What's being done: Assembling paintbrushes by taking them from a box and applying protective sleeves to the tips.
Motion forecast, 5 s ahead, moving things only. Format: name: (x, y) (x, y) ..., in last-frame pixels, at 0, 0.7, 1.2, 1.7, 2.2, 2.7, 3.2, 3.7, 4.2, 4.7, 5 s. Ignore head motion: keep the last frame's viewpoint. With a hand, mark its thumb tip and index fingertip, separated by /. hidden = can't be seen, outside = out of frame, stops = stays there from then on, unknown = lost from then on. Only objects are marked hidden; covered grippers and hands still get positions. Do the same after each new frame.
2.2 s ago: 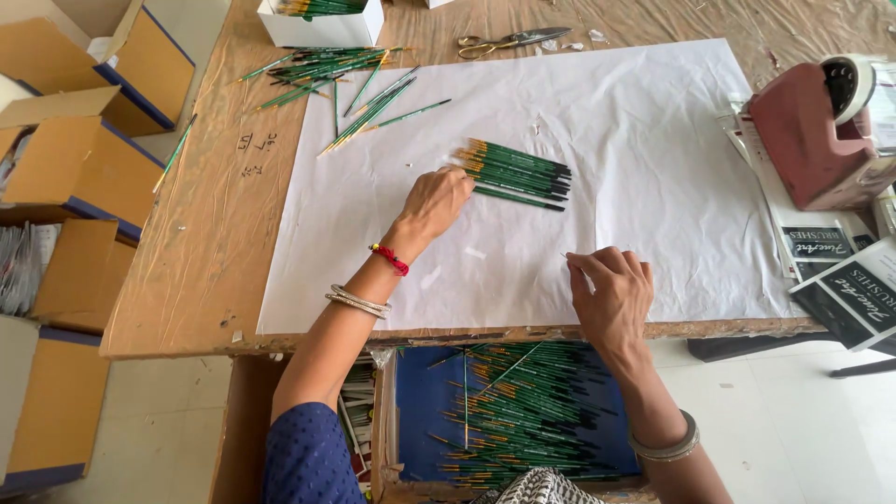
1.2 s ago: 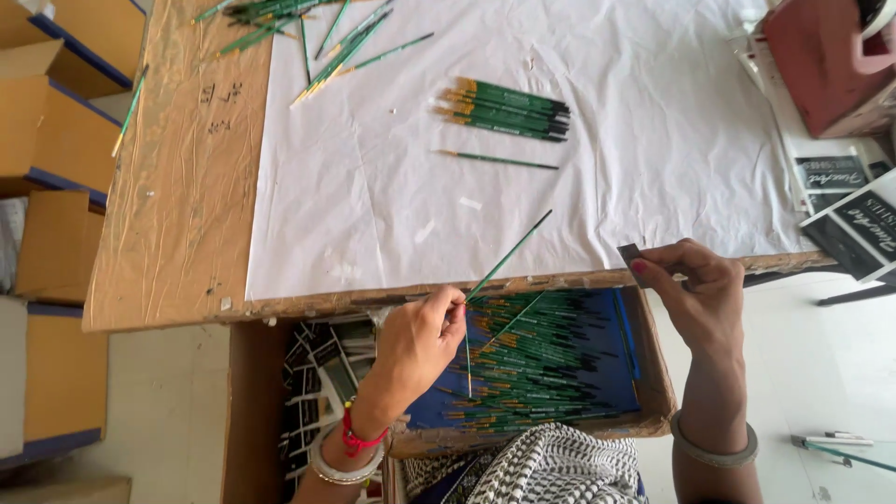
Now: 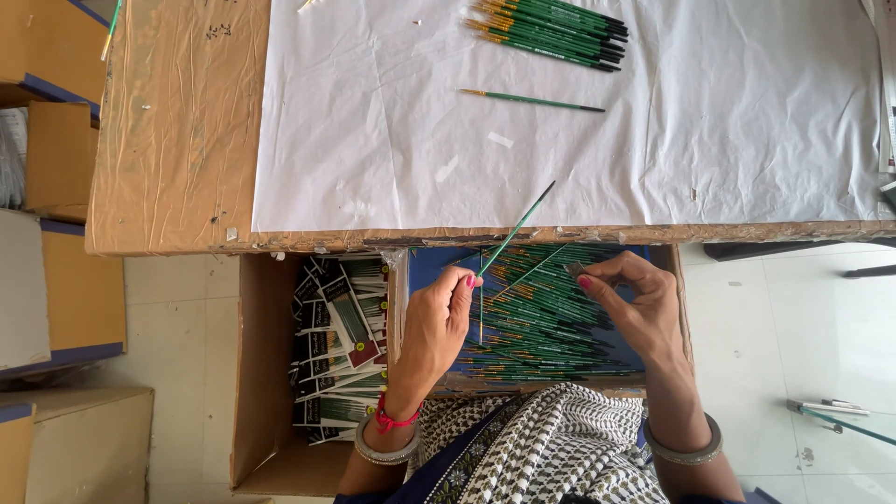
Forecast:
small dark metal blade: (575, 272) (516, 266) (502, 283) (506, 279) (499, 285) (519, 267) (512, 268) (510, 270) (506, 274) (508, 266) (511, 259)
thin green paintbrush: (511, 235) (512, 254) (512, 257) (510, 260) (511, 259) (511, 259) (511, 261) (511, 261) (514, 265) (509, 269) (509, 272)
left hand: (471, 277)/(475, 280) (480, 301)/(485, 306) (481, 307)/(482, 313) (482, 311)/(480, 314) (483, 312)/(480, 315) (478, 307)/(484, 313) stops
right hand: (583, 280)/(587, 275) (524, 279)/(520, 261) (514, 293)/(507, 278) (516, 289)/(510, 275) (513, 291)/(508, 280) (530, 278)/(525, 261) (525, 276)/(517, 261) (523, 278)/(516, 263) (518, 280)/(510, 267) (516, 275)/(509, 265) (519, 267)/(513, 255)

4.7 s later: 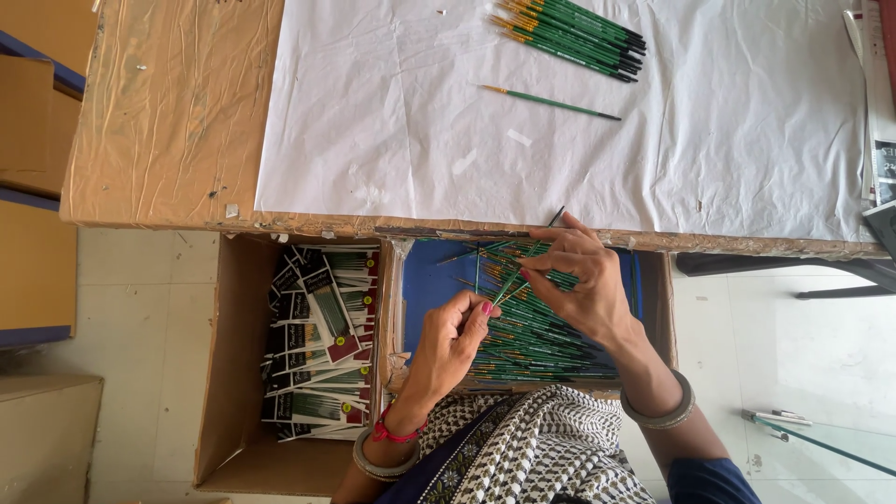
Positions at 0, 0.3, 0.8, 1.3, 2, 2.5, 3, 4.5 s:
small dark metal blade: (522, 263) (526, 257) (544, 239) (525, 265) (519, 266) (521, 265) (517, 263) (678, 165)
thin green paintbrush: (552, 102) (552, 102) (552, 102) (552, 102) (552, 102) (552, 102) (552, 102) (579, 95)
left hand: (489, 306)/(495, 316) (489, 307)/(495, 317) (488, 307)/(495, 316) (489, 310)/(494, 315) (492, 313)/(487, 316) (489, 310)/(491, 315) (489, 311)/(490, 318) (516, 97)/(520, 90)
right hand: (529, 273)/(524, 263) (533, 265)/(529, 253) (555, 247)/(552, 237) (536, 273)/(531, 257) (532, 274)/(526, 260) (531, 274)/(529, 261) (528, 269)/(526, 255) (685, 178)/(691, 165)

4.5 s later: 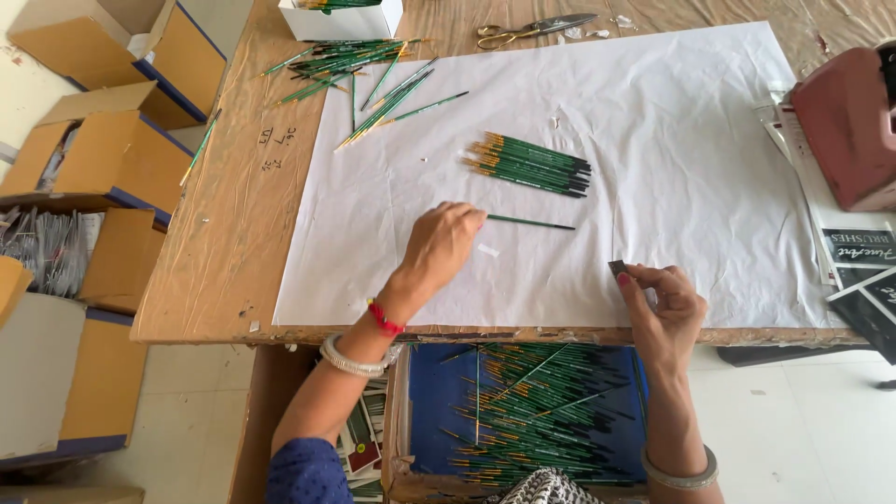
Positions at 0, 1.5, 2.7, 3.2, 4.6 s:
small dark metal blade: (617, 269) (513, 352) hidden hidden (618, 229)
thin green paintbrush: (518, 220) (515, 355) (518, 353) (588, 325) (599, 404)
left hand: (475, 220)/(480, 215) (485, 397)/(477, 395) (483, 399)/(473, 397) (505, 398)/(502, 391) (481, 160)/(481, 166)
right hand: (625, 279)/(628, 268) (522, 364)/(515, 347) (517, 357)/(508, 343) (488, 333)/(481, 320) (627, 237)/(627, 228)

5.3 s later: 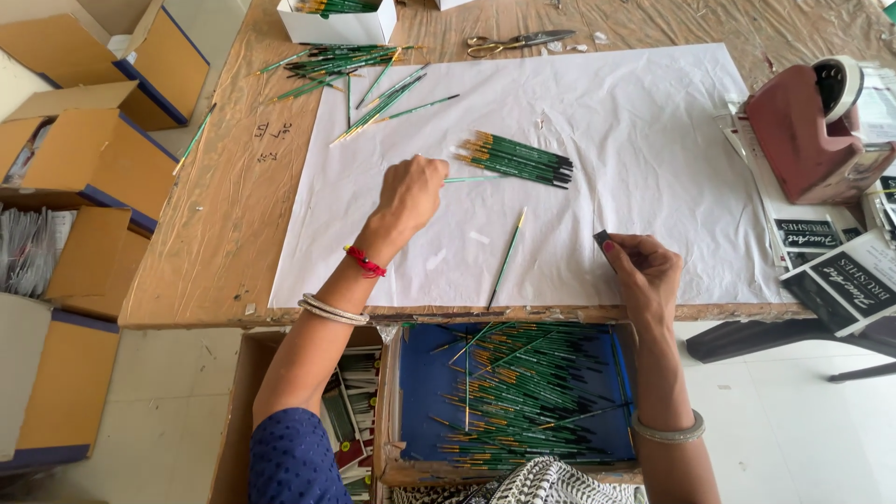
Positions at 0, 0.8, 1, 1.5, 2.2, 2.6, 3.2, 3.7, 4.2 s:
small dark metal blade: (602, 239) (602, 235) (601, 234) (544, 323) (628, 243) (627, 252) (631, 251) (627, 250) (625, 273)
thin green paintbrush: (468, 179) (515, 315) (512, 313) (510, 315) hidden hidden hidden hidden hidden
thin green paintbrush: (507, 258) (507, 258) (507, 258) (507, 258) (423, 243) (475, 240) (508, 291) (494, 290) (490, 297)
left hand: (431, 179)/(437, 183) (482, 353)/(480, 340) (483, 352)/(481, 340) (483, 357)/(484, 350) (426, 248)/(407, 257) (454, 280)/(445, 278) (478, 323)/(474, 312) (466, 323)/(464, 316) (465, 328)/(463, 325)
right hand: (607, 244)/(607, 238) (607, 239)/(610, 233) (607, 238)/(609, 232) (546, 331)/(547, 318) (637, 251)/(640, 244) (633, 257)/(637, 252) (634, 256)/(639, 249) (632, 255)/(636, 248) (629, 273)/(632, 274)

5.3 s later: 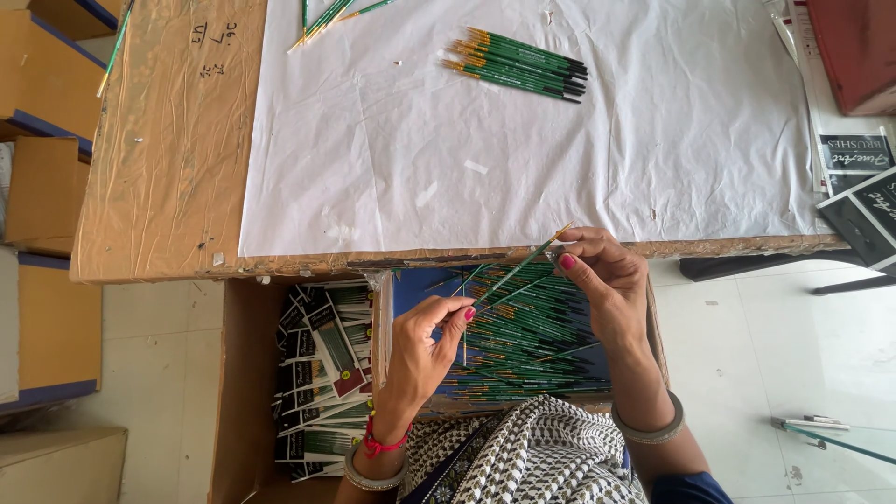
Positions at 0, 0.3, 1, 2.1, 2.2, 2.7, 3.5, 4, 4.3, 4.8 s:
small dark metal blade: (554, 252) (570, 260) (528, 274) stops
left hand: (470, 312)/(471, 299) (471, 311)/(471, 300) (489, 321)/(488, 315) (488, 324)/(489, 323) stops
right hand: (564, 260)/(562, 251) (573, 266)/(577, 264) (536, 281)/(531, 270) (529, 286)/(529, 280) stops

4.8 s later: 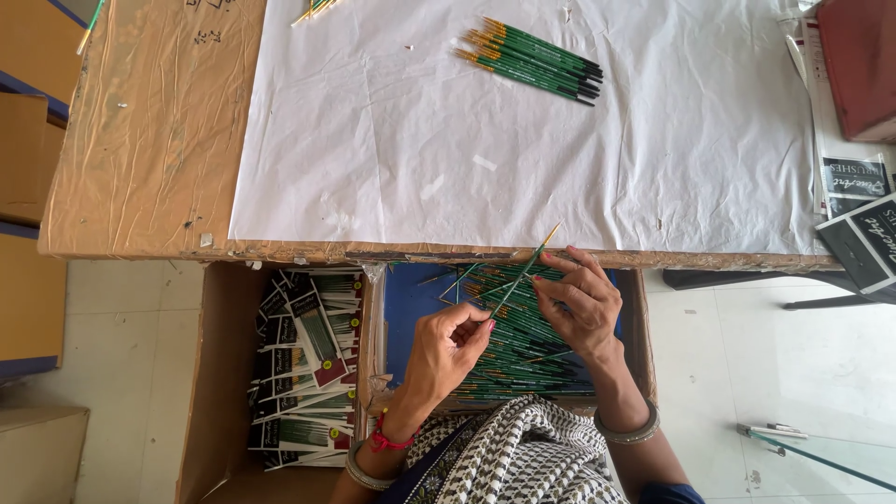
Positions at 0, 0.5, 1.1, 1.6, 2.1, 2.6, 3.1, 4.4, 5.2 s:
small dark metal blade: (529, 276) (526, 278) (529, 280) (662, 226) (649, 187) (676, 184) (656, 187) (518, 269) (511, 279)
thin green paintbrush: hidden hidden hidden hidden (542, 83) (572, 160) (512, 245) (509, 269) (507, 272)
left hand: (492, 323)/(488, 322) (490, 323)/(487, 321) (489, 324)/(485, 322) (440, 143)/(436, 115) (488, 55)/(485, 65) (494, 164)/(498, 158) (462, 282)/(463, 269) (474, 320)/(475, 302) (474, 323)/(474, 309)
right hand: (536, 285)/(537, 280) (535, 286)/(534, 282) (535, 291)/(535, 285) (669, 233)/(672, 234) (655, 196)/(659, 187) (680, 191)/(681, 187) (660, 191)/(662, 194) (525, 280)/(527, 263) (518, 289)/(519, 274)

